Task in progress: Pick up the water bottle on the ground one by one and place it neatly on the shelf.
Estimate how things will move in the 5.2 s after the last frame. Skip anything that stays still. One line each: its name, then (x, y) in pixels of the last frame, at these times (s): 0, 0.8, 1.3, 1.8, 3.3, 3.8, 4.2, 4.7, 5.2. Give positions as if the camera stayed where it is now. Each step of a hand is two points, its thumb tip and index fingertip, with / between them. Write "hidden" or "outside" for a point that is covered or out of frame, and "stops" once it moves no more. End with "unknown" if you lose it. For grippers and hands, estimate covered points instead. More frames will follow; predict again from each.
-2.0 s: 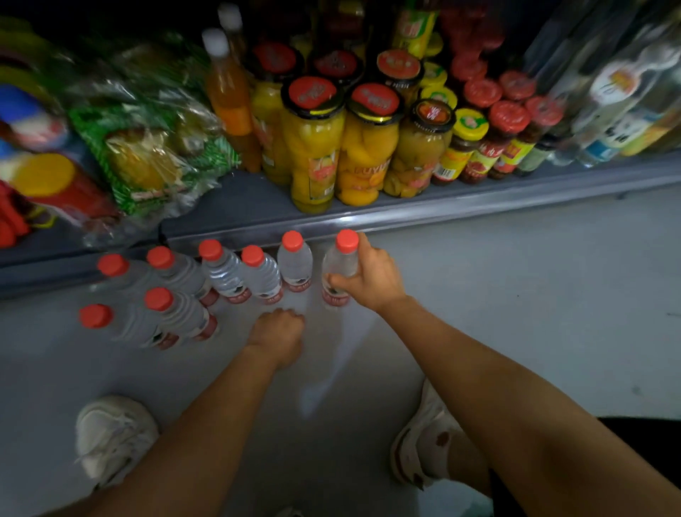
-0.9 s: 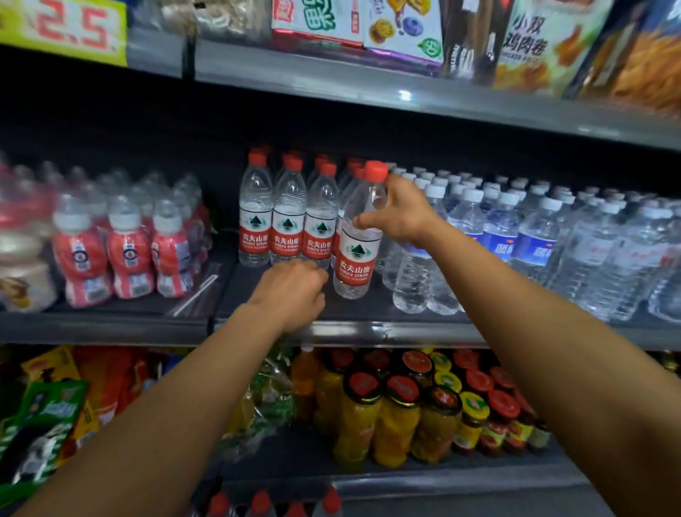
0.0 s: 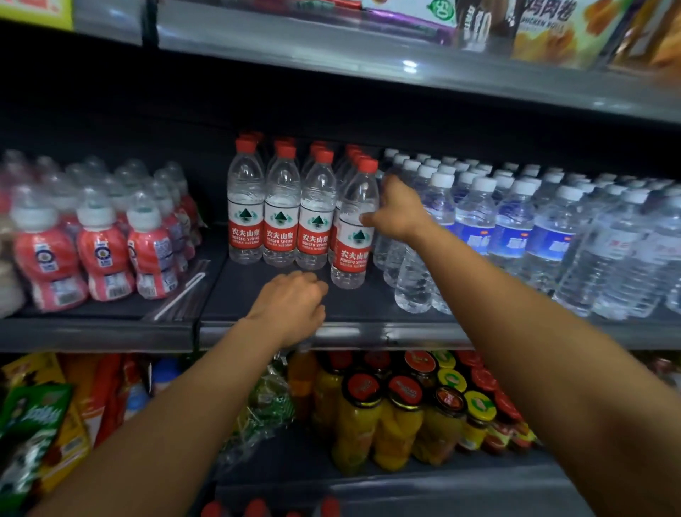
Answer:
red-capped water bottle: (329, 508) (329, 508) (329, 508) outside (330, 235) (307, 221) (310, 221) (305, 235) (305, 235)
left hand: (327, 297)/(324, 285) outside outside outside (287, 290)/(289, 268) (277, 283)/(277, 266) (274, 290)/(276, 274) (264, 309)/(268, 290) (261, 471)/(267, 443)
right hand: (362, 218)/(377, 193) outside outside outside/(337, 509) (308, 216)/(344, 193) (294, 211)/(318, 196) (303, 208)/(322, 188) (319, 232)/(325, 205) (316, 464)/(322, 434)

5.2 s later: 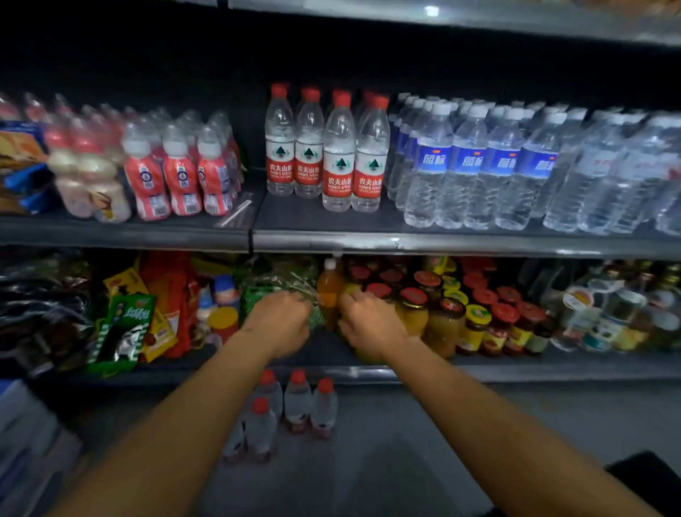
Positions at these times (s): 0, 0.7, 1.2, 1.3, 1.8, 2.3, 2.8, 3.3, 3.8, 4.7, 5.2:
red-capped water bottle: (323, 408) (323, 408) (323, 402) (323, 403) (334, 382) (323, 275) (298, 153) (297, 145) (305, 155) stops
left hand: (305, 317)/(307, 306) (283, 499)/(283, 488) (296, 507)/(298, 494) (296, 510)/(299, 495) (292, 456)/(294, 448) (291, 319)/(288, 312) (277, 202)/(276, 190) (277, 194)/(276, 182) (281, 202)/(279, 192) (277, 208)/(276, 198) (285, 341)/(283, 332)
right hand: (343, 316)/(346, 302) (327, 478)/(333, 453) (311, 416)/(330, 395) (312, 416)/(331, 396) (325, 387)/(341, 368) (307, 272)/(327, 246) (283, 144)/(303, 123) (283, 140)/(306, 126) (296, 134)/(316, 93) (302, 146)/(309, 111) (313, 355)/(317, 334)

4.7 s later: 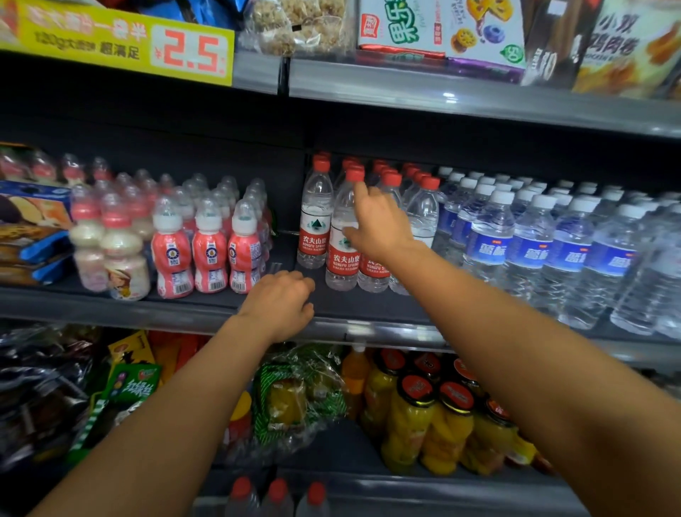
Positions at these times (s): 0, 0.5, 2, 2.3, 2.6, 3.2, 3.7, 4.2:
red-capped water bottle: outside outside outside outside (322, 427) (319, 236) (310, 226) (312, 226)
left hand: (314, 297)/(312, 282) (312, 468)/(309, 449) outside outside (263, 461)/(259, 448) (290, 285)/(286, 274) (282, 281)/(278, 273) (283, 287)/(280, 278)
right hand: (347, 229)/(358, 192) (345, 488)/(349, 454) outside outside/(314, 493) (317, 428)/(326, 400) (309, 221)/(324, 185) (302, 213)/(317, 185) (314, 199)/(319, 167)

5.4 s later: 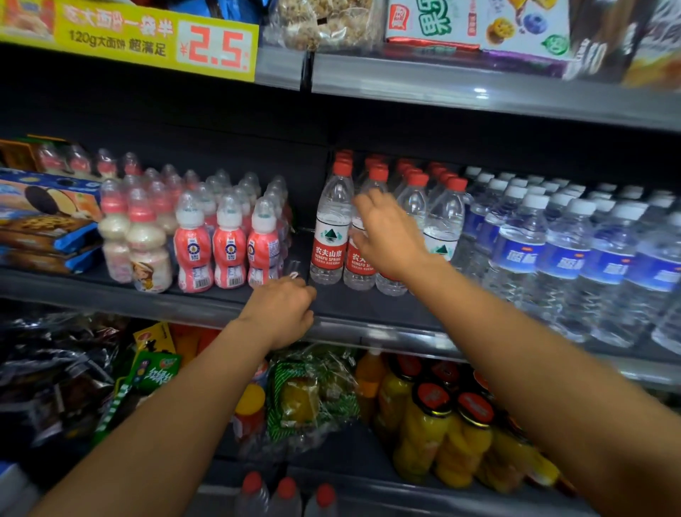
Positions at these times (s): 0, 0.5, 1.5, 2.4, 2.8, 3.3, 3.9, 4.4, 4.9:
red-capped water bottle: (322, 502) (322, 502) (322, 502) outside (412, 443) (469, 260) (458, 257) stops
left hand: (316, 305)/(313, 291) (323, 461)/(318, 440) outside outside (364, 482)/(358, 461) (413, 303)/(405, 291) (408, 289)/(404, 281) (398, 301)/(392, 288) (396, 332)/(387, 320)
right hand: (353, 226)/(357, 201) (350, 487)/(356, 461) outside outside/(365, 511) (393, 439)/(431, 415) (457, 240)/(500, 236) (444, 236)/(480, 234) (439, 237)/(468, 240) (430, 306)/(448, 275)

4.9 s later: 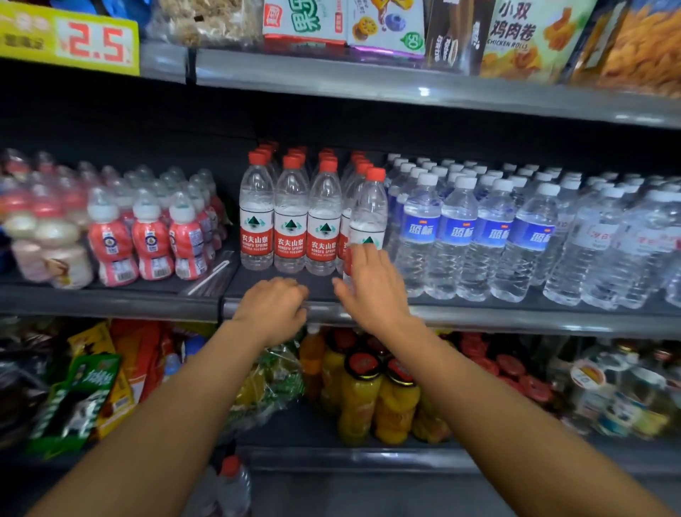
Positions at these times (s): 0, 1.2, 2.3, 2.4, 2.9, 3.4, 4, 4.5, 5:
red-capped water bottle: (184, 507) (184, 507) (202, 442) (218, 403) (300, 233) (330, 232) (322, 233) (335, 246) (335, 246)
left hand: (308, 304)/(303, 294) outside (156, 478)/(156, 464) (175, 433)/(172, 424) (250, 266)/(249, 256) (296, 248)/(299, 240) (282, 268)/(283, 255) (252, 361)/(249, 351) outside/(208, 516)
right hand: (336, 277)/(352, 249) outside (182, 413)/(204, 399) (193, 367)/(220, 358) (282, 164)/(308, 171) (322, 172)/(346, 174) (314, 187)/(338, 184) (270, 319)/(286, 304) outside/(247, 482)

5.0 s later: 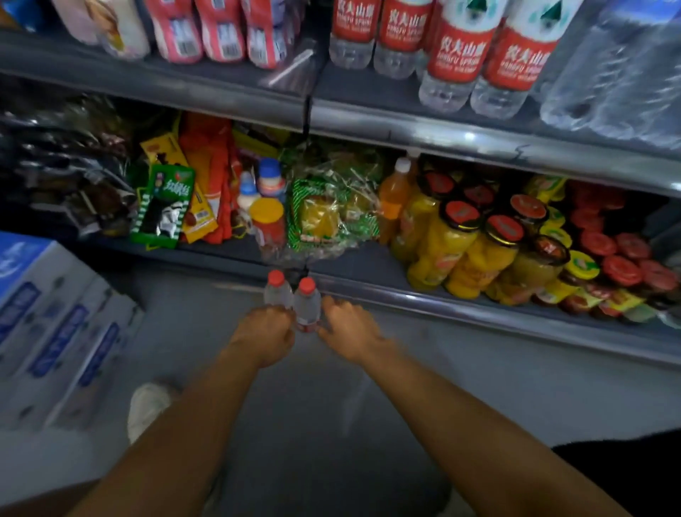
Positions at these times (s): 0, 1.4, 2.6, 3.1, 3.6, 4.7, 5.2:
red-capped water bottle: (308, 304) (334, 306) outside outside outside hidden hidden
left hand: (292, 329)/(291, 318) (288, 326)/(285, 316) (364, 13)/outside (356, 42)/(357, 22) (339, 52)/(336, 37) (258, 336)/(256, 323) (256, 342)/(252, 330)
right hand: (319, 326)/(326, 300) (328, 282)/(331, 272) outside outside outside (298, 340)/(301, 325) (274, 296)/(286, 272)

